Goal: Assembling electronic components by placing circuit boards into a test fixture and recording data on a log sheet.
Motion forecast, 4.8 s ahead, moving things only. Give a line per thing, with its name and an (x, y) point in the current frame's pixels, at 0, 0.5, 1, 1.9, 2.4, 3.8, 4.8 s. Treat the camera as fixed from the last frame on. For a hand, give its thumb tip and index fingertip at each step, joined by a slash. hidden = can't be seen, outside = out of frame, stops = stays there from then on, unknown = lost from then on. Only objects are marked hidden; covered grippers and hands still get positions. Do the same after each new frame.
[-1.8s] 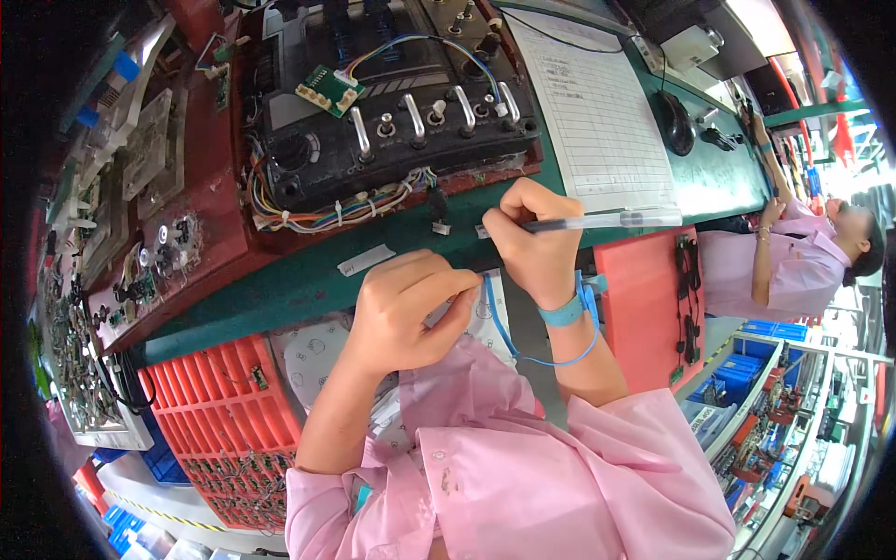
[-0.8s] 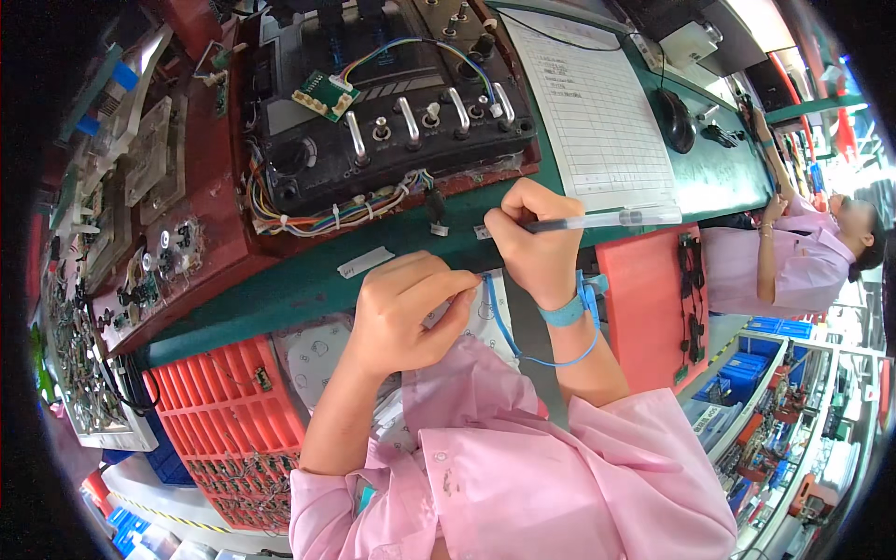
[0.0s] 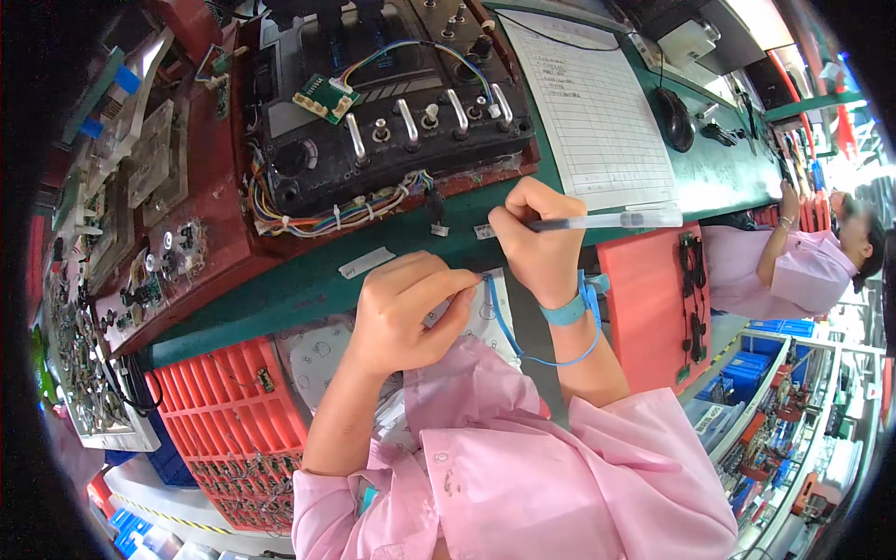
pen with black grip and clear barrel: (591, 221) (589, 218) (588, 222) (649, 183) (571, 67) (569, 77) (569, 77)
small white label sticker: (484, 231) (484, 231) (484, 231) (484, 231) (484, 231) (497, 169) (416, 243)
green circuit board with wire lead: (326, 98) (326, 98) (326, 98) (326, 98) (326, 98) (320, 93) (399, 224)
left hand: (462, 289)/(472, 281) (462, 287)/(470, 281) (463, 293)/(467, 284) (465, 289)/(473, 281) (474, 277)/(477, 269) (326, 115)/(289, 101) (367, 247)/(380, 192)
right hand: (501, 208)/(518, 221) (499, 209)/(520, 222) (500, 214)/(522, 225) (622, 142)/(626, 126) (590, 77)/(572, 54) (501, 166)/(514, 171) (432, 228)/(453, 223)

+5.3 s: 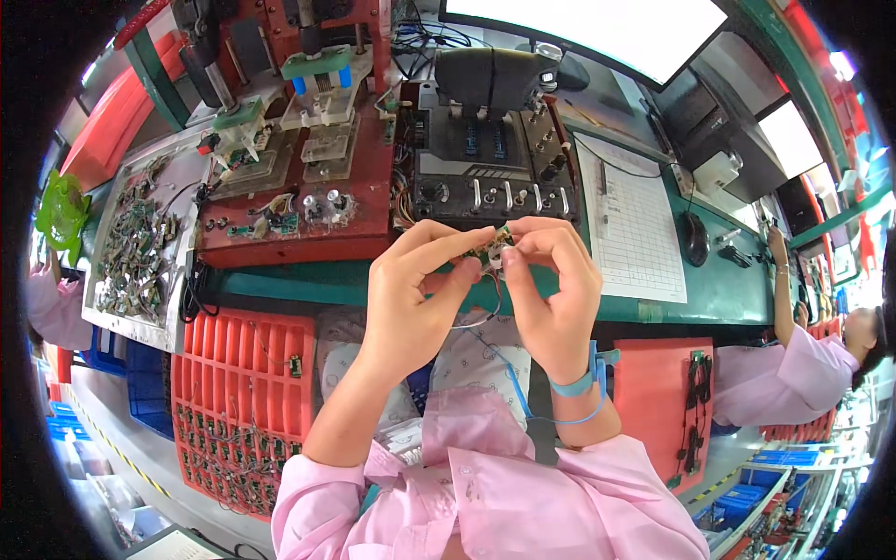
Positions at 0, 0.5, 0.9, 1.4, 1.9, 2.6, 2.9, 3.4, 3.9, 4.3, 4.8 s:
small white label sticker: (497, 258) (493, 261) (492, 263) (497, 270) (496, 276) (488, 279) (487, 278) (485, 277) (483, 276) (479, 272) (439, 254)
green circuit board with wire lead: (494, 246) (492, 249) (496, 248) (500, 257) (501, 265) (497, 270) (500, 271) (491, 269) (491, 266) (484, 264) (441, 249)
left hand: (470, 264)/(487, 230) (469, 263)/(489, 230) (466, 270)/(488, 236) (469, 273)/(493, 244) (471, 276)/(498, 252) (468, 276)/(493, 253) (464, 280)/(495, 256) (462, 284)/(492, 250) (462, 281)/(487, 249) (456, 277)/(478, 245) (412, 264)/(427, 225)
right hand: (508, 251)/(520, 248) (511, 255)/(522, 253) (509, 256)/(523, 253) (516, 259)/(534, 257) (525, 269)/(548, 255) (494, 283)/(517, 239) (487, 284)/(512, 237) (481, 280)/(507, 231) (491, 275)/(514, 223) (500, 269)/(528, 213) (622, 226)/(536, 199)

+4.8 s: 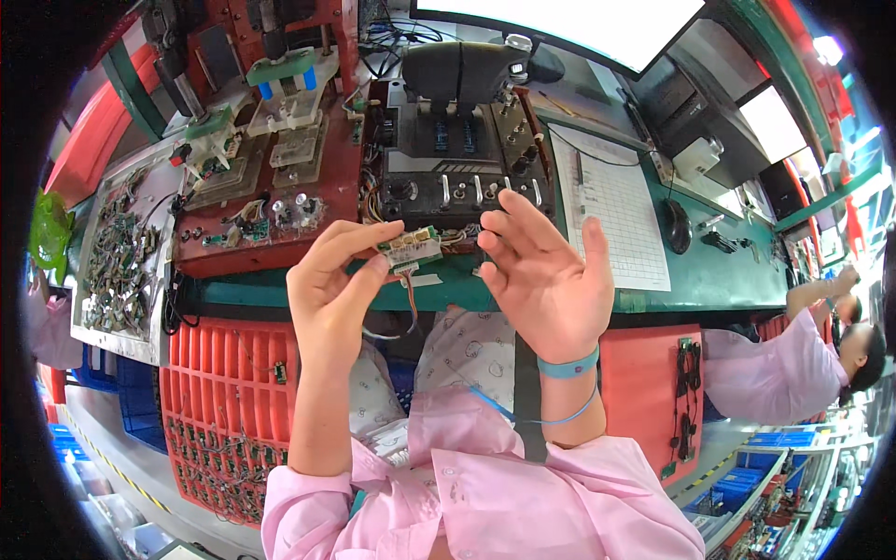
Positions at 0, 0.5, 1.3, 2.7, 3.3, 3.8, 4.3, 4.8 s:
small white label sticker: (410, 253) (421, 262) (428, 278) hidden hidden hidden hidden hidden
green circuit board with wire lead: (410, 248) (422, 255) (428, 270) (690, 17) hidden hidden hidden hidden
left hand: (382, 265)/(396, 225) (395, 272)/(407, 232) (406, 285)/(419, 247) (352, 315)/(364, 284) (347, 304)/(356, 297) (351, 306)/(363, 301) (489, 458)/(535, 414) (450, 491)/(499, 449)
right hand: (598, 215)/(506, 192) (538, 245)/(476, 210) (448, 280)/(439, 256) (728, 35)/outside unknown

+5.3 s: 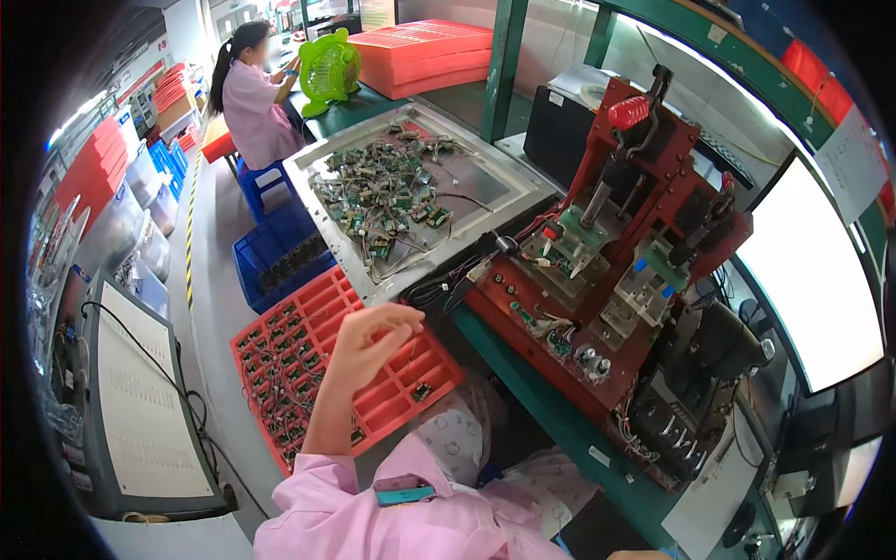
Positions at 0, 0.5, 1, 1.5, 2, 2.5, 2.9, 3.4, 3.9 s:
green circuit board with wire lead: hidden (377, 248) (377, 243) (500, 295) (556, 388) (623, 334) (625, 313) (634, 312) (632, 308)
left hand: (408, 332)/(419, 317) (367, 248)/(368, 237) (372, 242)/(367, 239) (471, 290)/(480, 279) (554, 371)/(557, 366) (585, 332)/(599, 323) (595, 313)/(612, 297) (607, 337)/(623, 309) (599, 325)/(624, 302)
right hand: outside outside (624, 471)/(619, 471) (584, 403)/(593, 348) (559, 417)/(562, 373) (608, 354)/(634, 329) (624, 326)/(634, 303) (642, 318)/(643, 313) (639, 319)/(641, 312)

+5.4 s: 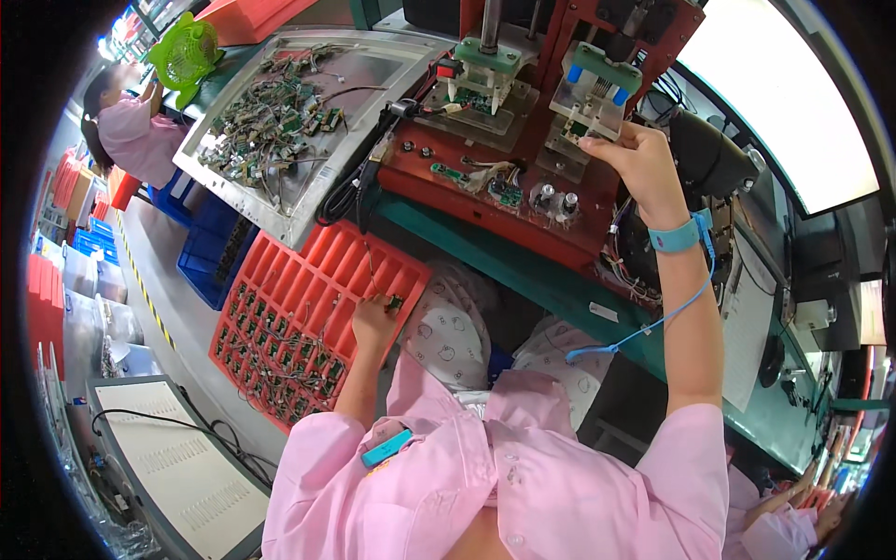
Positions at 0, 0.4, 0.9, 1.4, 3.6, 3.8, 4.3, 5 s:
left hand: (393, 309)/(389, 304) (391, 307)/(383, 306) (527, 177)/(536, 144) (542, 168)/(557, 133) (556, 174)/(567, 135) (554, 171)/(565, 133) (560, 171)/(569, 133) (550, 183)/(568, 129)
right hand: (585, 143)/(581, 131) (582, 140)/(579, 124) (572, 141)/(578, 126) (581, 148)/(584, 136) (597, 147)/(595, 147) (595, 144)/(595, 149) (602, 144)/(602, 144) outside

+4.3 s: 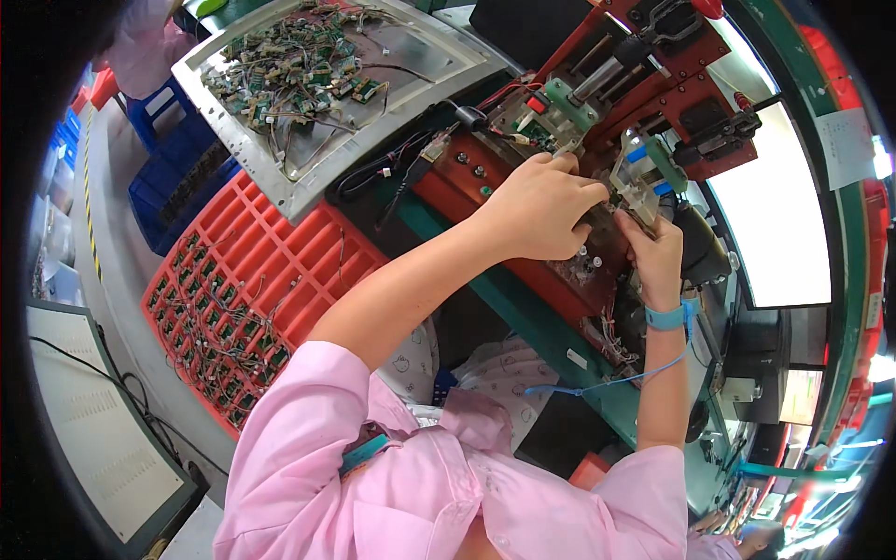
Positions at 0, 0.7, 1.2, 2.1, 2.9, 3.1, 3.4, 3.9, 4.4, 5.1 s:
toggle clamp lever with red handle: (743, 102) (743, 102) (715, 158) (672, 132) stops
left hand: (580, 227)/(599, 197) (571, 237)/(601, 194) (530, 189)/(533, 185) (440, 151)/(442, 141) (431, 148)/(427, 144) (424, 152)/(430, 143) (416, 145)/(428, 134) (423, 145)/(420, 133) (429, 160)/(428, 155) (435, 156)/(430, 149)
right hand: (619, 214)/(616, 212) (748, 130)/(764, 111) (716, 146)/(719, 137) (469, 192)/(471, 185) (432, 172)/(437, 163) (431, 163)/(439, 158) (428, 161)/(433, 160) (425, 156)/(430, 151) (431, 188)/(435, 181) (436, 227)/(447, 185)

